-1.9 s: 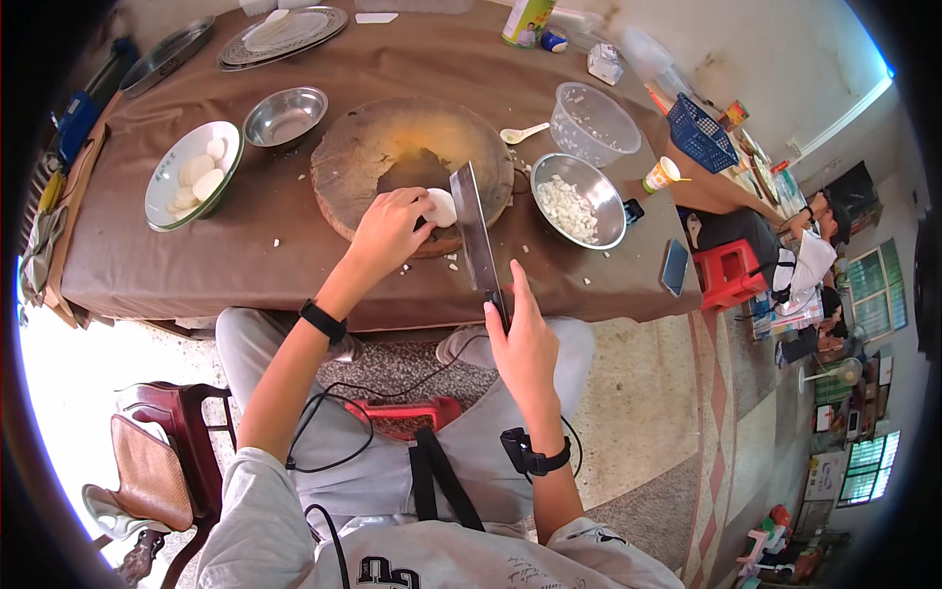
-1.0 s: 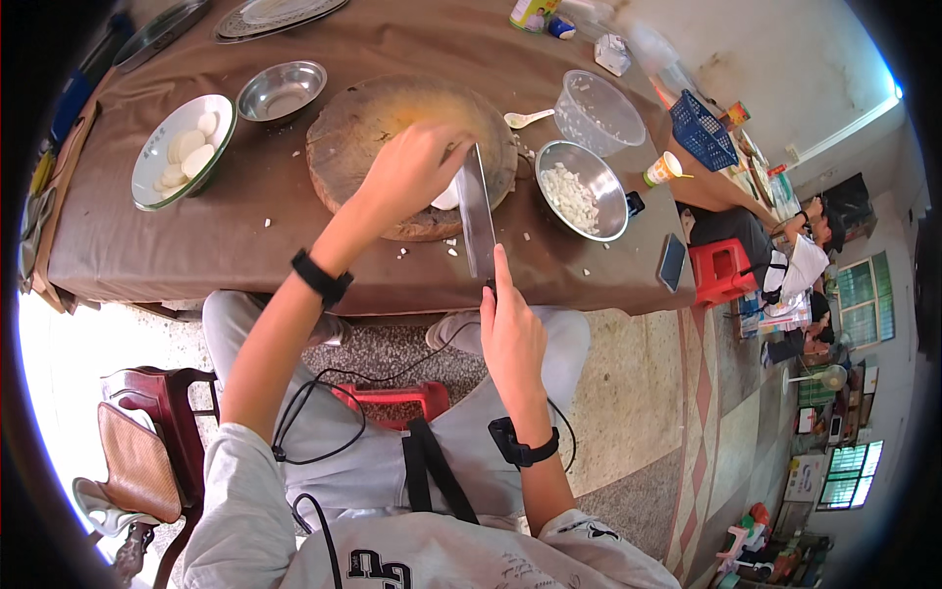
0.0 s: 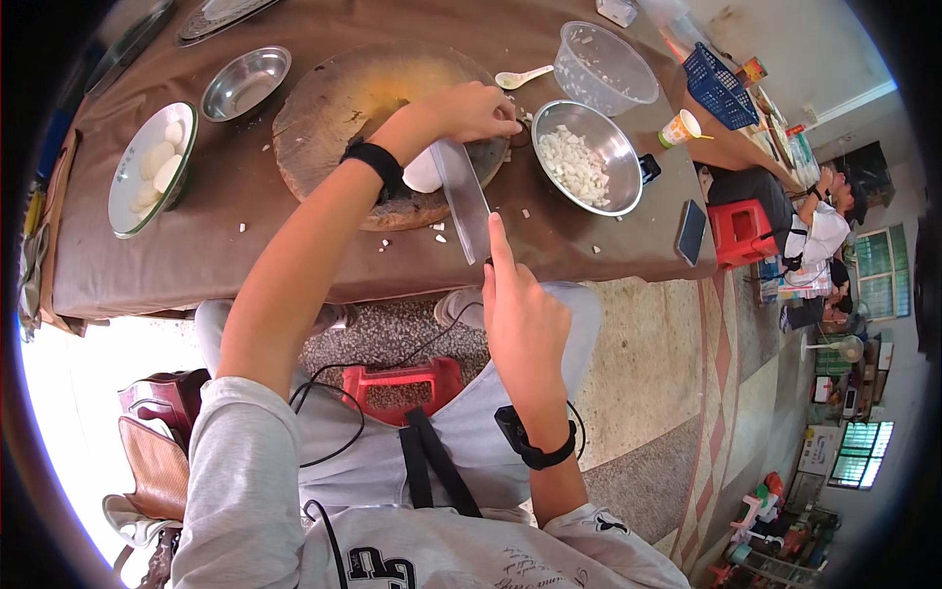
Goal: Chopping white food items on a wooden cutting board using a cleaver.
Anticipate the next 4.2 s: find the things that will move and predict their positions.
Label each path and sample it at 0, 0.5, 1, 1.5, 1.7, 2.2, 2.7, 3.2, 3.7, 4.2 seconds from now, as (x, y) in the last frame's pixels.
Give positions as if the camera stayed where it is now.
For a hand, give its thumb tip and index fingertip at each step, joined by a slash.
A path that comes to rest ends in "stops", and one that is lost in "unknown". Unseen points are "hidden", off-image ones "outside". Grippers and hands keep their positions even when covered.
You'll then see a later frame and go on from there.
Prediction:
steel cleaver with black handle: (465, 202) (462, 205) (487, 174) (442, 159) (435, 164) (447, 157) (433, 161) (430, 143) (430, 147) (423, 153)
left hand: (518, 129)/(503, 126) (528, 112)/(512, 105) (400, 182)/(404, 156) (409, 186)/(411, 167) (409, 189)/(410, 170) (404, 192)/(408, 173) (399, 195)/(407, 174) (399, 197)/(406, 176) stops
right hand: (494, 278)/(502, 217) (480, 285)/(492, 224) (502, 265)/(530, 212) (470, 243)/(479, 180) (465, 246)/(471, 183) (475, 244)/(482, 180) (465, 245)/(467, 178) (459, 212)/(460, 149) (461, 226)/(467, 159) (455, 223)/(459, 160)

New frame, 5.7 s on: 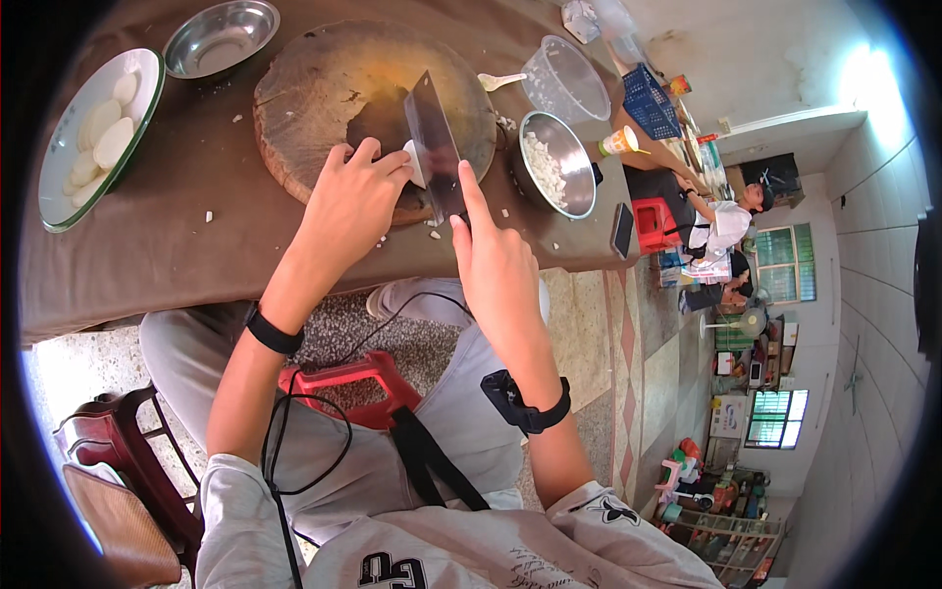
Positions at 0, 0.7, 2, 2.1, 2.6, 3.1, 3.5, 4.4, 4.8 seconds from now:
steel cleaver with black handle: (434, 150) (433, 128) (425, 142) (422, 132) (457, 87) (429, 172) (442, 202) (507, 257) (511, 242)
white radish slice: (414, 163) (415, 162) (411, 164) (414, 162) (424, 160) (439, 144) (436, 155) (412, 160) (401, 167)
left hand: (389, 189)/(403, 167) (389, 188)/(401, 167) (387, 186)/(399, 166) (386, 188)/(399, 167) (374, 188)/(387, 170) (415, 124)/(439, 98) (422, 155)/(421, 146) (374, 164)/(431, 153) (378, 187)/(398, 153)
right hand: (460, 227)/(475, 164) (458, 200)/(472, 139) (449, 216)/(461, 153) (441, 211)/(454, 148) (461, 161)/(494, 119) (460, 227)/(476, 205) (484, 269)/(499, 239) (534, 344)/(546, 328) (535, 329)/(543, 314)

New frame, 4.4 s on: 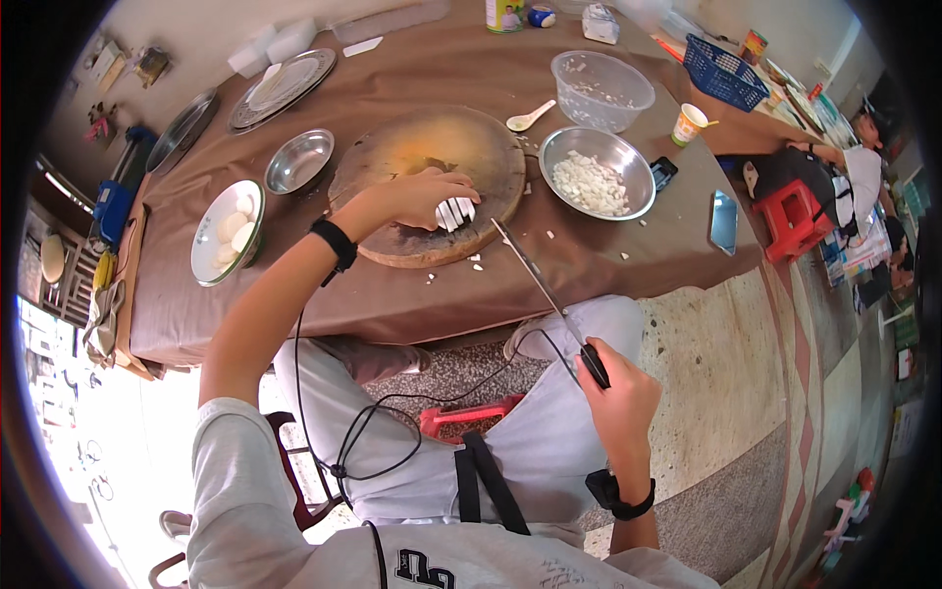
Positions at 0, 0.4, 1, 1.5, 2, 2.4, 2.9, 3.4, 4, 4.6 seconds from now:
steel cleaver with black handle: (533, 274) (537, 259) (453, 193) (433, 183) (432, 182) (431, 183) (444, 187) (426, 190) (436, 186) (427, 198)
white radish slice: (455, 212) (448, 220) (427, 225) stops
left hand: (426, 224)/(473, 202) (433, 240)/(447, 210) (424, 243)/(416, 199) (432, 241)/(431, 198) (429, 237)/(428, 205) (433, 236)/(426, 204) (434, 234)/(421, 204) (434, 234)/(420, 205) (430, 236)/(416, 207) (432, 237)/(422, 214)
right hand: (581, 360)/(592, 341) (580, 344)/(590, 326) (482, 235)/(498, 231) (459, 225)/(475, 221) (456, 219)/(478, 224) (458, 219)/(481, 223) (475, 240)/(496, 244) (458, 232)/(481, 234) (472, 239)/(493, 240) (469, 238)/(494, 239)

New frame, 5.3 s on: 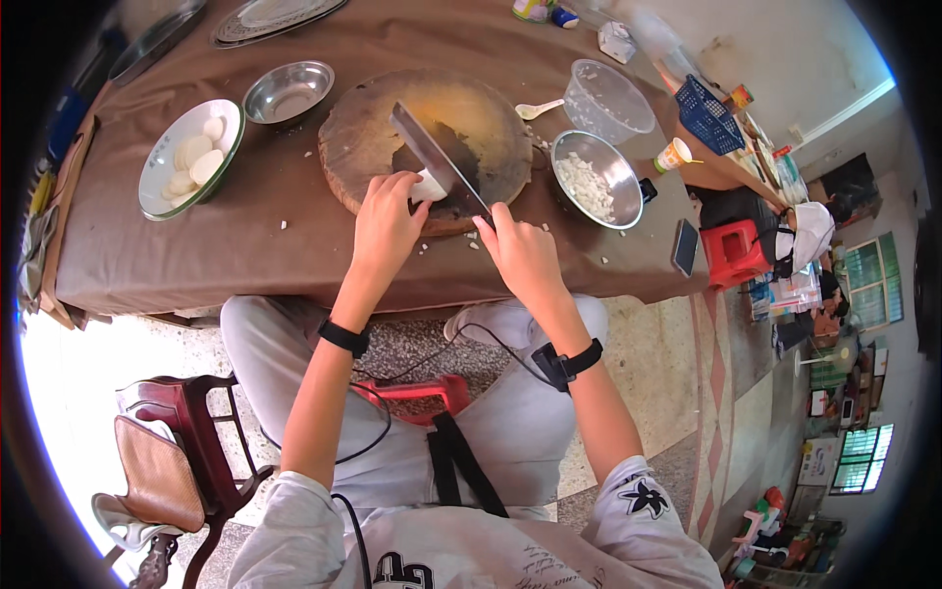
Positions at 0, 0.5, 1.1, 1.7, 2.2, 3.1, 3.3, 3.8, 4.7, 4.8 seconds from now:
steel cleaver with black handle: (439, 161) (421, 160) (424, 163) (412, 161) (434, 144) (400, 148) (409, 132) (444, 173) (530, 190) (533, 180)
left hand: (424, 202)/(417, 177) (425, 201)/(416, 177) (413, 204)/(406, 186) (415, 204)/(407, 189) (410, 204)/(406, 183) (407, 207)/(408, 188) (408, 205)/(407, 186) (414, 160)/(420, 143) (417, 120)/(417, 119) (419, 116)/(420, 109)
right hand: (477, 222)/(500, 227) (460, 203)/(485, 207) (468, 219)/(492, 222) (457, 199)/(481, 198) (470, 195)/(490, 198) (431, 180)/(454, 184) (443, 166)/(463, 180) (482, 217)/(502, 205) (564, 249)/(568, 267) (560, 227)/(550, 250)

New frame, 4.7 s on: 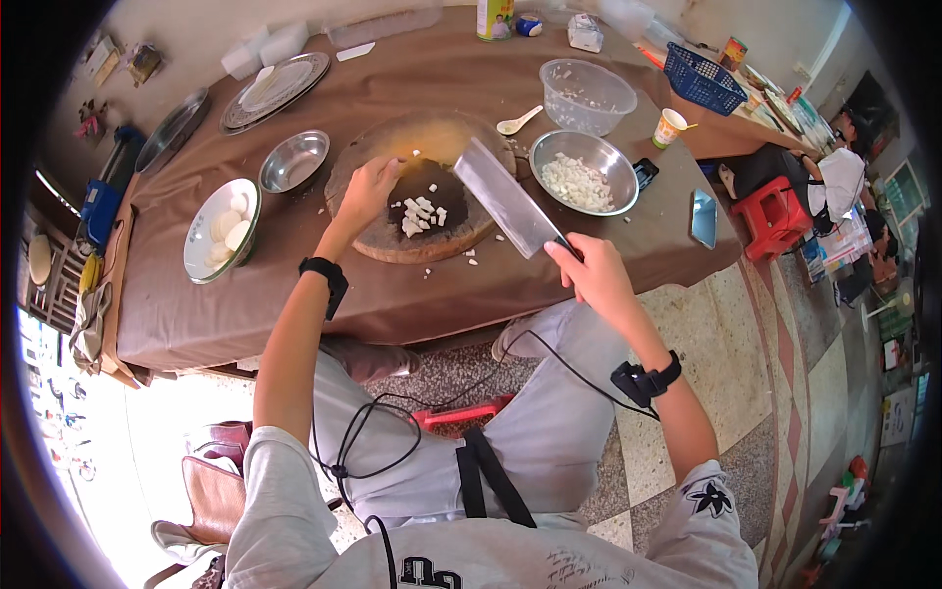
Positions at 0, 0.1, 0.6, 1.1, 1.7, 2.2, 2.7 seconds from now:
steel cleaver with black handle: (505, 200) (506, 190) (488, 211) (449, 212) (416, 218) (437, 211) (604, 148)
white radish slice: (421, 215) (421, 215) (421, 215) (415, 216) (404, 215) (429, 209) (594, 146)
left hand: (397, 164)/(401, 163) (400, 160)/(403, 153) (411, 177)/(413, 173) (395, 175)/(410, 179) (366, 167)/(405, 171) (347, 141)/(384, 136) (484, 166)/(487, 167)
right hand: (549, 247)/(562, 265) (542, 227)/(542, 252) (513, 249)/(503, 274) (462, 253)/(457, 279) (424, 259)/(418, 284) (450, 251)/(439, 275) (620, 178)/(631, 195)

